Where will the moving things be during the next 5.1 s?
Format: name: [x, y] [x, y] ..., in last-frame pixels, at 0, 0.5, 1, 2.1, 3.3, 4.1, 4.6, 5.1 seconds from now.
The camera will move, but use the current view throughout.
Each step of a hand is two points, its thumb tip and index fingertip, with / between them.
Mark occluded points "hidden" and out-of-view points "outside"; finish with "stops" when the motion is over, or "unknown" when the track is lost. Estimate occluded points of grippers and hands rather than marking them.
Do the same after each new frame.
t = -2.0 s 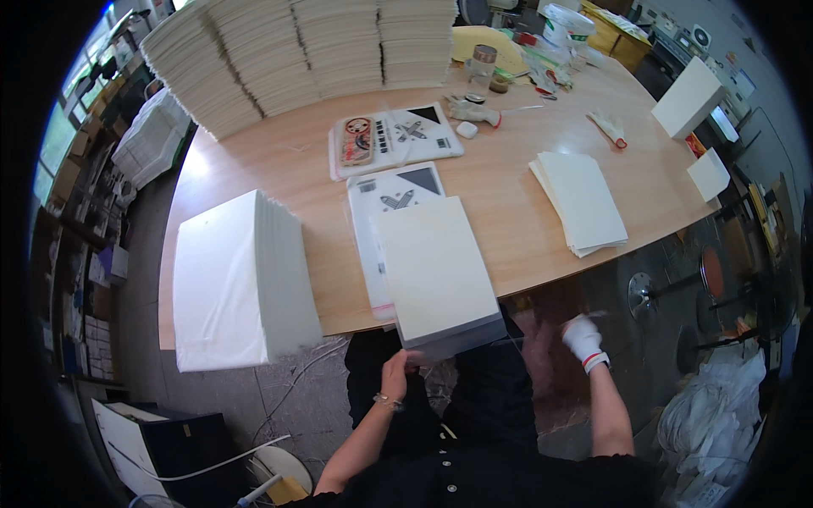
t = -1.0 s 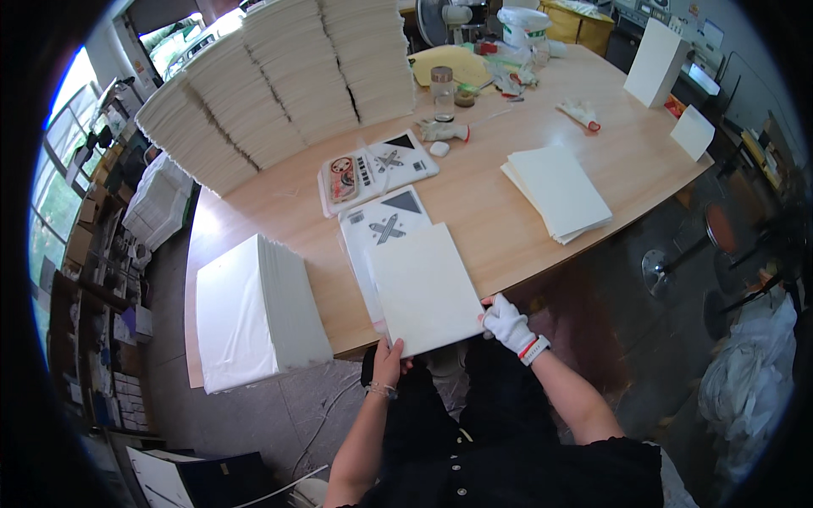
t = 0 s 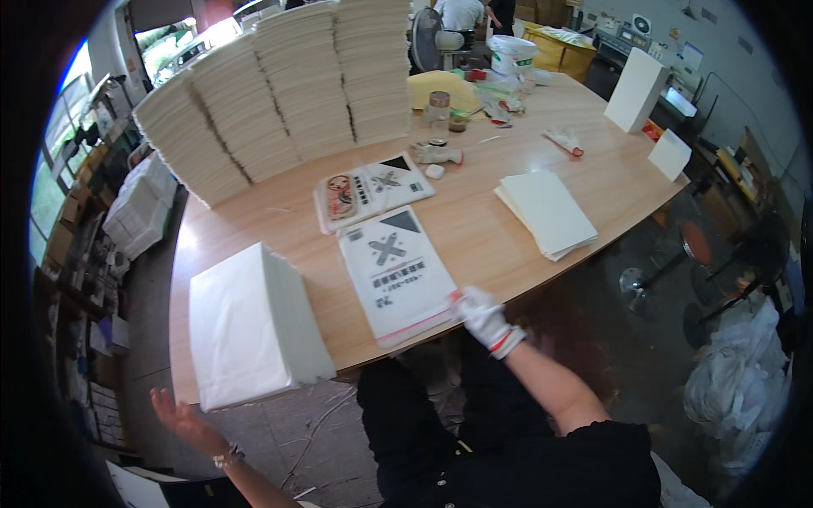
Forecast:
bundle of cream paper sheets: [550, 211] [551, 207] [566, 204] [466, 345] [425, 295] [424, 296] [420, 301] [428, 307]
clear printed plastic bag: [398, 273] [398, 273] [400, 272] [402, 274] [427, 298] [426, 301] [420, 301] [428, 307]
left hand: [180, 396]/[163, 383] [386, 361]/[390, 349] [391, 316]/[390, 315] [439, 330]/[426, 316] [427, 369]/[427, 363] [397, 376]/[393, 368] [406, 364]/[399, 366] [397, 362]/[400, 362]
right hand: [455, 302]/[452, 303] [557, 250]/[564, 248] [582, 238]/[579, 235] [512, 386]/[498, 394] [458, 367]/[454, 371] [553, 360]/[555, 357] [479, 328]/[480, 327] [480, 332]/[483, 323]

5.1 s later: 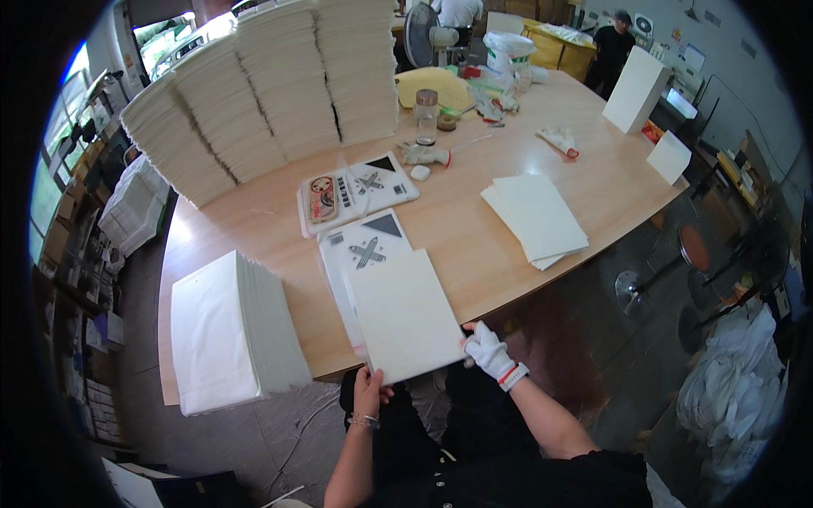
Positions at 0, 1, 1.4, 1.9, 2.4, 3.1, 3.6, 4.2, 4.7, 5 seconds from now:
bundle of cream paper sheets: [408, 314] [207, 336] stops
clear printed plastic bag: [408, 314] [207, 336] stops
bundle of cream paper sheets: [540, 216] [540, 216] [540, 217] [541, 212] [455, 370] [451, 345] [449, 351] [413, 299] stops
clear printed plastic bag: hidden [375, 281] [375, 281] [380, 277] [379, 277] [372, 275] [394, 281] [414, 302] [412, 305] [412, 309]
left hand: [375, 370]/[379, 369] [157, 420]/[147, 407] [351, 377]/[357, 370] [374, 320]/[374, 319] [362, 313]/[362, 306] [389, 332]/[363, 319] [450, 352]/[447, 346] [439, 371]/[437, 365] [398, 376]/[407, 376] [387, 379]/[398, 377]
right hand: [461, 341]/[464, 331] [373, 324]/[363, 325] [581, 251]/[578, 254] [577, 235]/[577, 234] [529, 351]/[518, 339] [515, 369]/[508, 363] [514, 376]/[509, 369] [457, 345]/[449, 346] [410, 379]/[410, 375] [562, 340]/[564, 341]

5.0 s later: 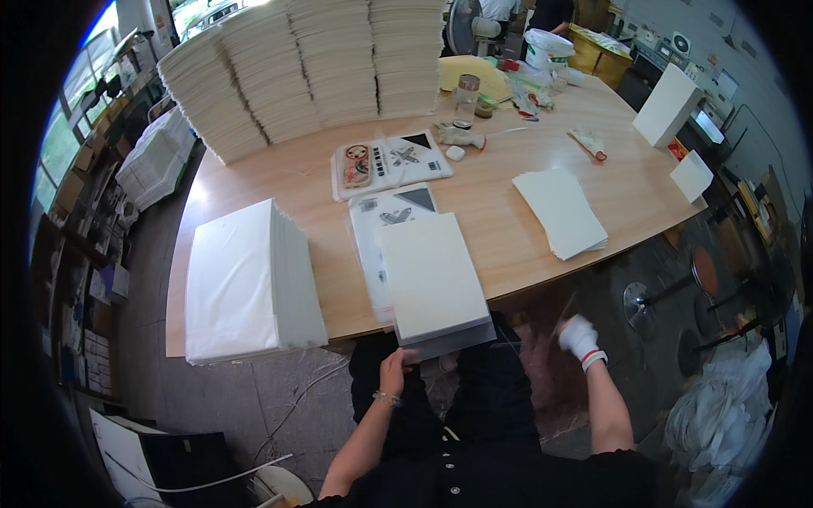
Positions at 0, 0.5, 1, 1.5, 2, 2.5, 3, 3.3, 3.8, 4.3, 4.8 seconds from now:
bundle of cream paper sheets: [433, 276] [432, 279] [434, 285] [286, 245] [230, 282] stops
clear printed plastic bag: [434, 282] [432, 281] [434, 285] [286, 246] [230, 282] stops
bundle of cream paper sheets: [563, 212] [563, 212] [563, 212] [563, 212] [563, 212] [563, 212] [574, 210] [525, 295] [472, 351] [478, 321] [467, 338]
clear printed plastic bag: hidden hidden hidden [408, 246] [408, 246] [408, 246] [410, 245] [404, 247] [408, 246] [401, 237] [422, 259]
left hand: [401, 349]/[411, 349] [404, 352]/[401, 346] [393, 335]/[398, 337] [244, 331]/[235, 308] [169, 348]/[147, 337] [397, 317]/[400, 302] [398, 303]/[395, 302] [402, 300]/[400, 300] [400, 285]/[402, 283] [398, 285]/[399, 281] [465, 341]/[462, 333]
right hand: [573, 333]/[575, 335] [490, 322]/[489, 323] [484, 315]/[486, 310] [368, 305]/[356, 288] [427, 274]/[412, 279] [596, 252]/[589, 250] [597, 242]/[595, 240] [581, 322]/[574, 303] [537, 362]/[527, 349] [522, 358]/[515, 358] [502, 384]/[495, 380]

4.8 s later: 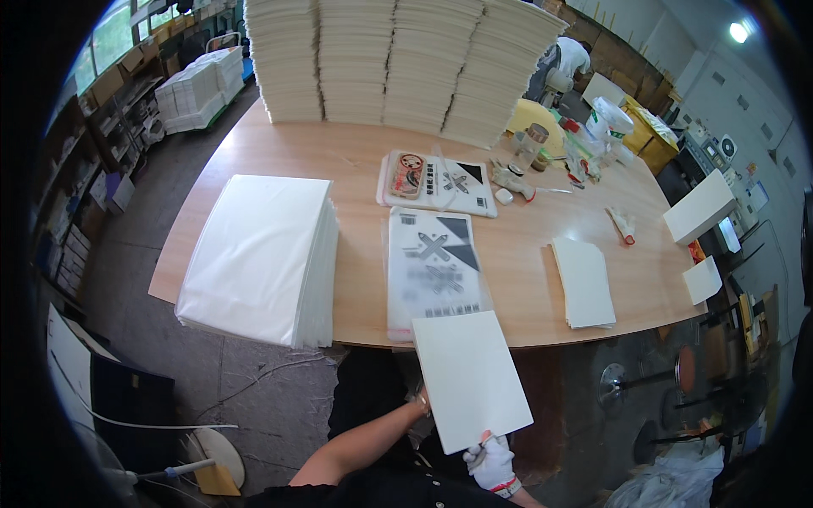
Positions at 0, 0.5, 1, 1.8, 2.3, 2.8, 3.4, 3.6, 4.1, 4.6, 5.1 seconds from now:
bundle of cream paper sheets: [471, 378] [458, 305] [452, 306] [451, 310] [444, 319] [256, 240] [252, 247] stops
clear printed plastic bag: [442, 287] [456, 310] [450, 312] [448, 310] [442, 319] [256, 240] [252, 247] stops
bundle of cream paper sheets: [584, 282] [584, 282] [584, 282] [584, 282] [584, 282] [584, 282] [584, 282] [585, 284] [594, 286] [480, 382] [488, 360]
clear printed plastic bag: hidden hidden hidden hidden hidden [444, 276] [444, 276] [444, 276] [434, 271] [432, 267] [436, 259]
left hand: [457, 377]/[454, 368] [416, 373]/[417, 366] [399, 367]/[411, 373] [402, 354]/[394, 356] [401, 355]/[393, 344] [180, 282]/[176, 260] [337, 368]/[338, 363] [399, 356]/[405, 345] [413, 311]/[412, 309] [412, 297]/[412, 291] [421, 307]/[420, 299]
right hand: [488, 428]/[482, 423] [454, 381]/[450, 381] [551, 356]/[548, 363] [485, 352]/[489, 356] [471, 372]/[469, 356] [289, 292]/[284, 287] [586, 331]/[581, 330] [588, 325]/[583, 326] [598, 328]/[597, 323] [525, 405]/[516, 397] [510, 405]/[506, 399]

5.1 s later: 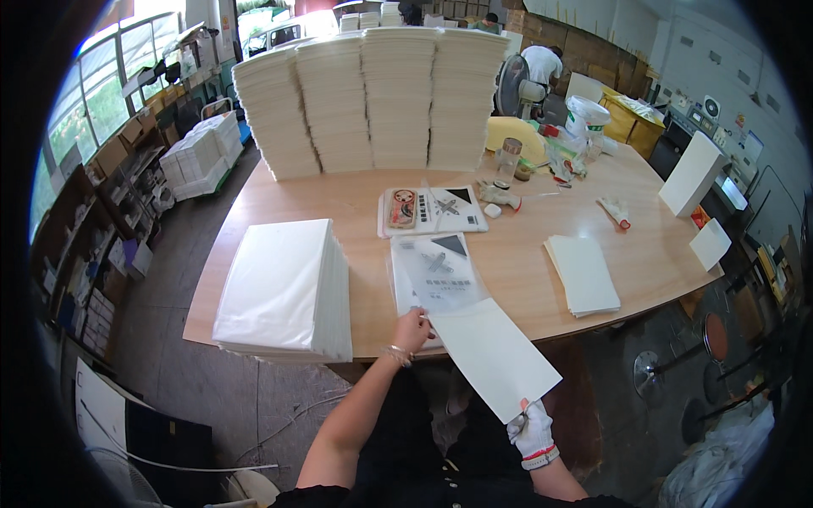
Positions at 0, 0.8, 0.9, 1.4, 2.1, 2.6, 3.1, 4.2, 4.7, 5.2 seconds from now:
bundle of cream paper sheets: [494, 356] [461, 342] [463, 349] [470, 320] [467, 321] [466, 322] [464, 327] [278, 279] stops
clear printed plastic bag: [438, 277] [447, 309] [448, 310] [471, 326] [466, 328] [466, 326] [464, 328] [278, 279] stops
left hand: [432, 322]/[430, 316] [461, 387]/[465, 380] [460, 396]/[464, 388] [460, 395]/[457, 385] [422, 383]/[431, 388] [426, 386]/[425, 381] [419, 364]/[421, 367] [225, 356]/[214, 340] [419, 340]/[421, 327] [422, 331]/[420, 332]
right hand: [528, 398]/[524, 394] [471, 396]/[461, 391] [474, 405]/[467, 398] [482, 377]/[472, 379] [558, 359]/[559, 359] [507, 376]/[505, 374] [505, 362]/[511, 355] [555, 318]/[552, 316] [599, 309]/[593, 312] [605, 325]/[602, 322]

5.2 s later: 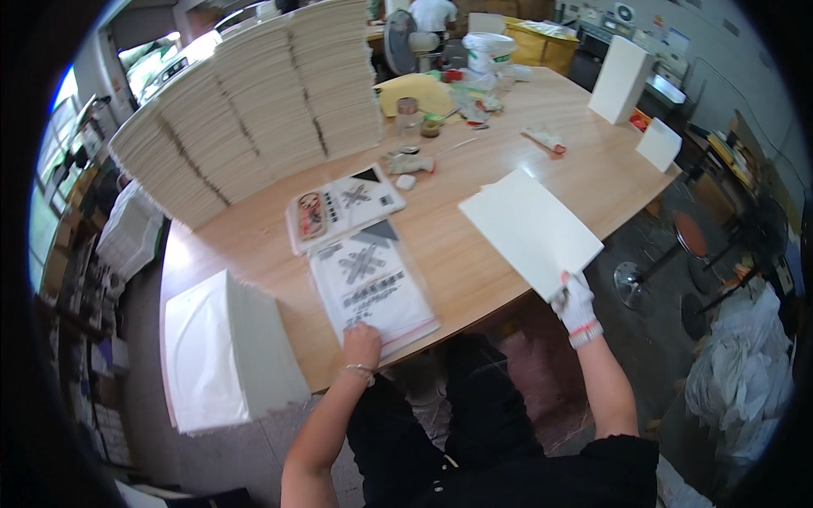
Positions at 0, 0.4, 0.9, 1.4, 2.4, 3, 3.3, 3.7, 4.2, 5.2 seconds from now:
bundle of cream paper sheets: [531, 231] [463, 370] [455, 339] [452, 361] [403, 313] [400, 316] [399, 317] [398, 321] [395, 329] [207, 351]
clear printed plastic bag: [373, 287] [375, 280] [376, 269] [380, 285] [408, 318] [402, 322] [401, 324] [398, 321] [395, 329] [207, 351]
left hand: [370, 338]/[369, 339] [370, 330]/[370, 334] [358, 319]/[354, 317] [427, 347]/[419, 334] [399, 391]/[411, 392] [384, 391]/[400, 390] [373, 398]/[370, 388] [384, 391]/[378, 390] [364, 378]/[359, 372] [172, 447]/[156, 438]
right hand: [564, 270]/[560, 267] [526, 374]/[515, 367] [509, 371]/[503, 369] [503, 396]/[497, 400] [403, 405]/[406, 398] [476, 341]/[477, 346] [527, 353]/[526, 348] [462, 349]/[463, 348] [449, 359]/[445, 344] [434, 301]/[433, 300]

